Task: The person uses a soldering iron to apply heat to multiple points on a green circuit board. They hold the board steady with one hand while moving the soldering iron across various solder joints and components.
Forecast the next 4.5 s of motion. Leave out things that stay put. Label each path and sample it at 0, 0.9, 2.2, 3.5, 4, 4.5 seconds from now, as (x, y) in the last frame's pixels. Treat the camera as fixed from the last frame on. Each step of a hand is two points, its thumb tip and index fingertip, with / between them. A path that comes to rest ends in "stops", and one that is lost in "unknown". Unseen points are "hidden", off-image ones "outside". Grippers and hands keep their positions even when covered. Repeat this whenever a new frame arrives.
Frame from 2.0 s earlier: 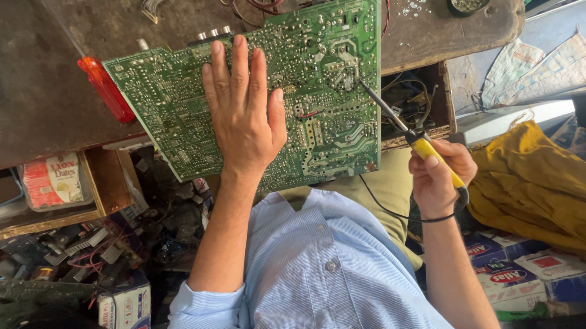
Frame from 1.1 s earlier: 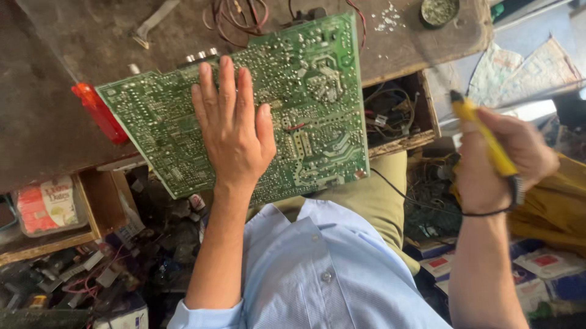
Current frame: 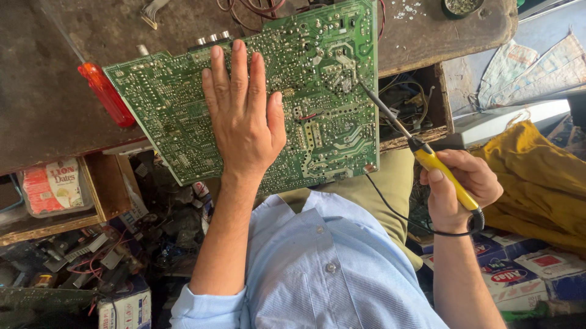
yellow-handled soldering iron: (421, 151) (414, 152) (412, 153) (406, 156) (405, 157) (475, 144)
left hand: (276, 92)/(256, 52) (277, 93)/(256, 53) (284, 91)/(257, 52) (325, 104)/(323, 75) stops
right hand: (437, 167)/(445, 156) (427, 169)/(433, 156) (424, 169)/(430, 156) (413, 170)/(422, 160) (415, 171)/(422, 163) (475, 160)/(483, 155)

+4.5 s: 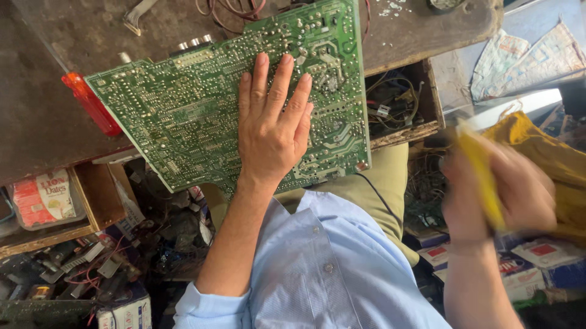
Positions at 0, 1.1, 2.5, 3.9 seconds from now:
yellow-handled soldering iron: (465, 139) (440, 152) (411, 141) (399, 159)
left hand: (311, 106)/(309, 75) (305, 106)/(270, 64) stops
right hand: (466, 155)/(474, 150) (453, 162)/(462, 157) (433, 152)/(430, 146) (411, 170)/(421, 164)

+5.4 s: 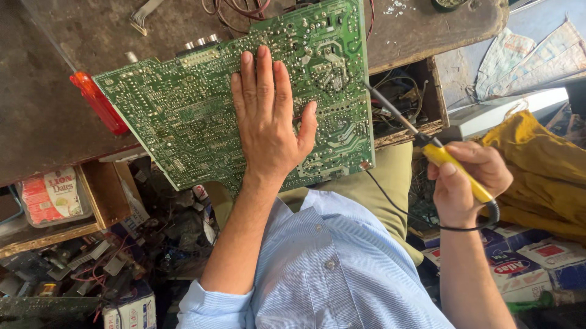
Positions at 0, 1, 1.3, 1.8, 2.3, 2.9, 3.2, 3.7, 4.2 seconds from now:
yellow-handled soldering iron: (430, 148) (427, 149) (423, 145) (419, 149) (412, 148) (450, 125) (435, 153) (404, 180) (390, 173)
right hand: (451, 162)/(455, 155) (447, 163)/(447, 158) (445, 153)/(440, 148) (435, 161)/(438, 154) (430, 156)/(430, 148) (464, 142)/(475, 140) (444, 169)/(457, 162) (414, 193)/(425, 187) (397, 184)/(408, 180)

